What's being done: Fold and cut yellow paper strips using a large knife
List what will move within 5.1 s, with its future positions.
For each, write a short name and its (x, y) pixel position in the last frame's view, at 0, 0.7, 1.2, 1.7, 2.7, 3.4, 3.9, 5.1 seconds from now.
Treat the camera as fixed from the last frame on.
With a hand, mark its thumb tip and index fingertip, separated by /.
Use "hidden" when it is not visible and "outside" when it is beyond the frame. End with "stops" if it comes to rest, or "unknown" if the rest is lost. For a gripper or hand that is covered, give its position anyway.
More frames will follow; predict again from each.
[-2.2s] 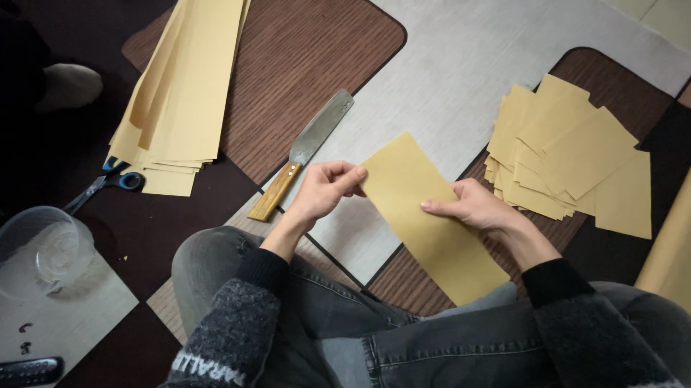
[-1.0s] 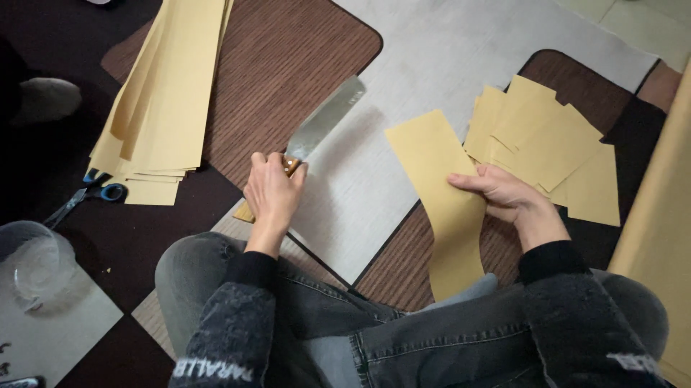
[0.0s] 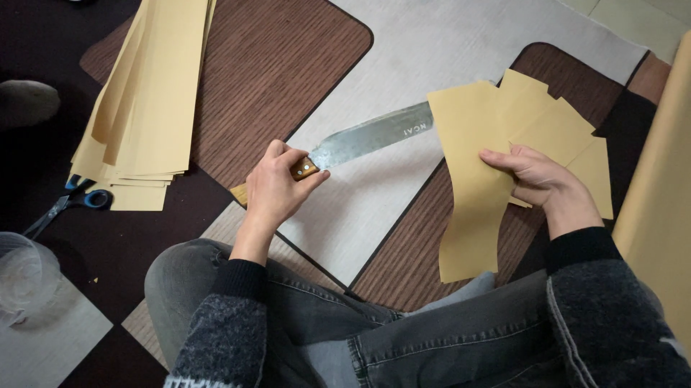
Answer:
large knife with wooden handle: (337, 149) (346, 159) (342, 155) (328, 152) (339, 157) (328, 152) (349, 162) (326, 150)
yellow paper strip: (473, 179) (427, 192) (423, 196) (444, 189) (442, 190) (443, 191) (420, 201) (440, 190)
left hand: (328, 174)/(306, 162) (338, 184)/(324, 164) (334, 181)/(320, 161) (315, 180)/(302, 160) (329, 182)/(316, 162) (316, 179)/(303, 159) (341, 186)/(331, 164) (315, 177)/(302, 156)
right hand: (488, 156)/(480, 162) (433, 176)/(437, 179) (428, 180)/(435, 183) (451, 170)/(454, 172) (449, 174)/(453, 176) (451, 173)/(455, 176) (425, 188)/(430, 187) (449, 174)/(452, 176)

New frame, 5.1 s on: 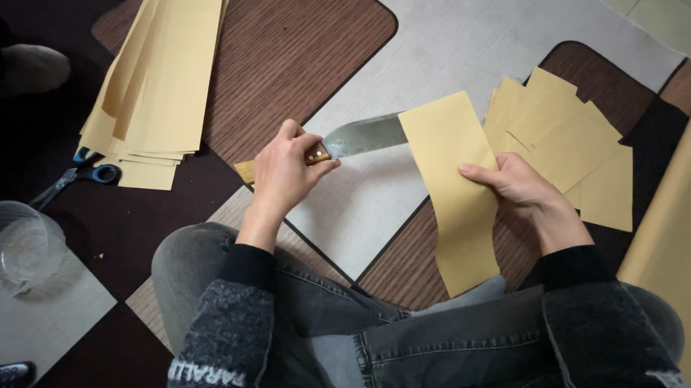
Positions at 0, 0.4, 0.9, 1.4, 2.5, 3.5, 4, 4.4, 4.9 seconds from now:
large knife with wooden handle: (345, 141) (369, 158) (345, 143) (363, 155) (344, 141) (351, 146) (366, 154) (348, 145) (365, 155)
yellow paper strip: (456, 191) (433, 202) (449, 194) (430, 202) (449, 193) (445, 198) (429, 209) (448, 199) (431, 208)
left hand: (332, 168)/(319, 146) (359, 180)/(349, 158) (332, 170)/(321, 147) (354, 179)/(344, 155) (331, 168)/(320, 144) (338, 171)/(329, 148) (358, 180)/(349, 156) (336, 170)/(325, 145) (358, 181)/(352, 159)
right hand: (467, 174)/(469, 177) (437, 189)/(442, 188) (457, 178)/(462, 179) (434, 191)/(438, 192) (456, 180)/(462, 180) (457, 183)/(459, 186) (439, 203)/(442, 202) (461, 190)/(464, 190) (440, 203)/(446, 204)

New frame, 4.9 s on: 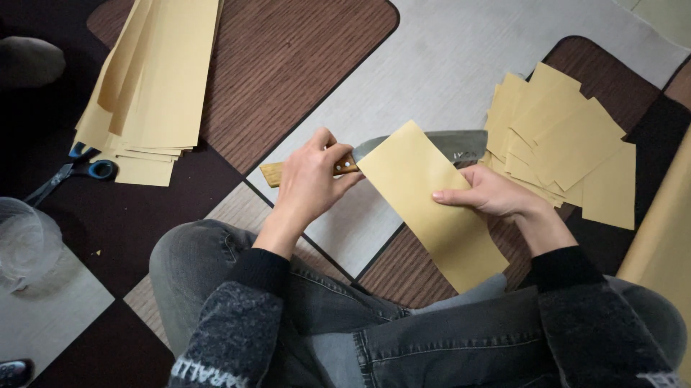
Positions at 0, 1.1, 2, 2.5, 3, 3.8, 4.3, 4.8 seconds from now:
large knife with wooden handle: (365, 151) (354, 146) (297, 123) (284, 134) stops
yellow paper strip: (431, 205) (431, 205) (442, 198) (444, 192) (428, 177) (345, 138) (398, 166) (395, 175)
yellow paper strip: hidden hidden (430, 220) (432, 203) (425, 221) (436, 217) stops
left hand: (357, 177)/(351, 155) (341, 170)/(333, 146) (294, 151)/(279, 131) (295, 157)/(275, 122) (387, 168)/(376, 156) (288, 126)/(285, 119) (394, 180)/(413, 166) (392, 199)/(406, 189)
right hand: (440, 200)/(446, 200) (441, 201)/(446, 202) (441, 180)/(444, 167) (445, 164)/(445, 167) (438, 157)/(438, 176) (442, 171)/(449, 175) (437, 177)/(435, 178) (443, 169)/(436, 178)

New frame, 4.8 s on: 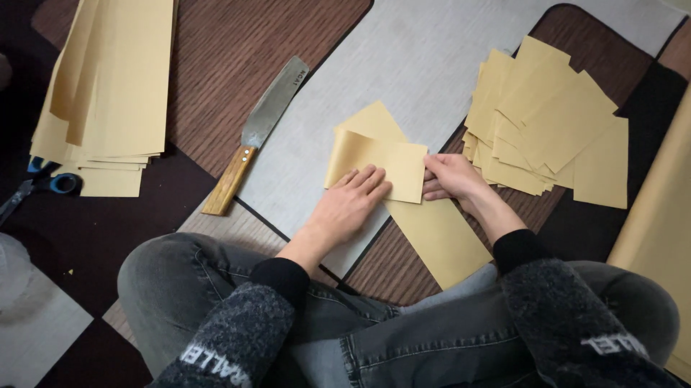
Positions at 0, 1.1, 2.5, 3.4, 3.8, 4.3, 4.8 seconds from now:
yellow paper strip: (377, 168) (383, 166) (384, 165) (388, 166) (393, 171) stops
left hand: (372, 195)/(387, 183) (346, 173)/(347, 140) (351, 180)/(348, 144) (356, 181)/(353, 147) (366, 187)/(359, 153) (367, 192)/(359, 154) (368, 195)/(359, 155)
right hand: (427, 158)/(421, 167) (422, 165)/(426, 169) (423, 165)/(427, 169) (425, 166)/(430, 170) (434, 172)/(439, 175) (367, 165)/(360, 153) (368, 167)/(358, 147)

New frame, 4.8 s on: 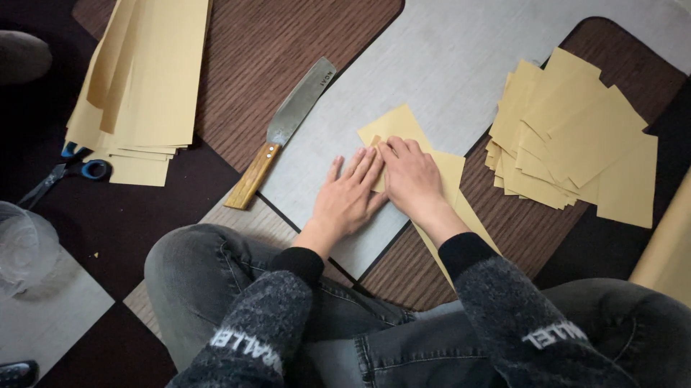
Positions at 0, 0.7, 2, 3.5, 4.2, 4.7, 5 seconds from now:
yellow paper strip: (418, 176) (414, 172) (421, 170) (409, 166) (398, 189) (407, 197) (406, 191)
left hand: (388, 197)/(382, 155) (373, 234)/(379, 191) (381, 237)/(385, 190) (355, 194)/(351, 178) (367, 166)/(360, 163) (376, 168)/(378, 168) (374, 160)/(373, 164)
right hand: (389, 168)/(380, 147) (393, 168)/(382, 146) (379, 151)/(379, 134) (417, 179)/(432, 139) (408, 200)/(425, 196) (420, 208)/(425, 204) (425, 203)/(427, 197)

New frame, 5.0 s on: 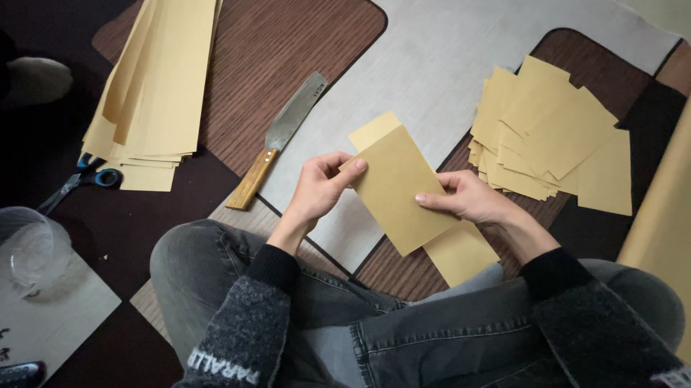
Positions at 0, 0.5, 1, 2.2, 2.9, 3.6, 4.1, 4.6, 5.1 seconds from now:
large knife with wooden handle: (278, 138) (278, 138) (278, 138) (309, 117) (327, 137) (328, 146) (325, 143) (334, 147) (354, 152)
yellow paper strip: (399, 191) (404, 189) (409, 192) (461, 141) (464, 139) (473, 136) (471, 138) (448, 149) (422, 170)
left hand: (368, 163)/(368, 167) (361, 153)/(361, 161) (363, 157)/(363, 168) (298, 152)/(282, 137) (304, 169)/(293, 147) (301, 175)/(294, 152) (298, 173)/(291, 150) (309, 172)/(303, 153) (332, 173)/(325, 155)
right hand: (418, 202)/(419, 197) (414, 206)/(417, 205) (412, 209)/(419, 210) (471, 155)/(467, 152) (468, 154)/(466, 153) (481, 152)/(475, 149) (478, 154)/(474, 151) (455, 164)/(456, 162) (429, 185)/(433, 186)

